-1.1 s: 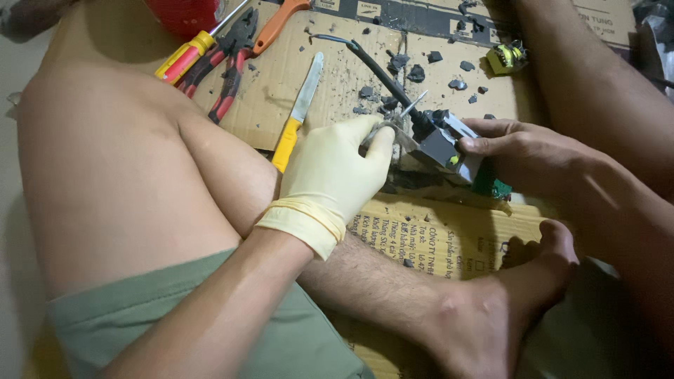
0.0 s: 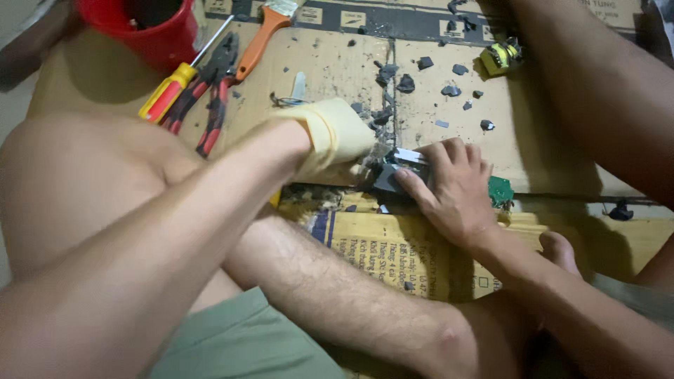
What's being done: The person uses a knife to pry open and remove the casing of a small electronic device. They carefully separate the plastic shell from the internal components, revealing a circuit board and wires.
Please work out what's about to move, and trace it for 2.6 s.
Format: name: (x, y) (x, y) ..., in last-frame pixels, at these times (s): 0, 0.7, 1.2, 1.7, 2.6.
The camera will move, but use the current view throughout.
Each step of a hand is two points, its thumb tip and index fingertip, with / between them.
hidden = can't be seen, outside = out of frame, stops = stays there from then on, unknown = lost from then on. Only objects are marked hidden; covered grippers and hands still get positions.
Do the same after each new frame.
black electronic device with cable and green circuit board: (419, 174) (437, 178) (419, 174) (428, 174) (417, 175)
small metal blade: (373, 160) (377, 163) (380, 166) (373, 160) (360, 149)
left hand: (355, 158)/(347, 158) (409, 179)/(410, 183) (363, 155)/(350, 162) (393, 171)/(398, 181) (355, 147)/(354, 150)
right hand: (398, 173)/(417, 156) (415, 174)/(423, 162) (399, 175)/(422, 155) (408, 174)/(421, 157) (398, 179)/(420, 155)

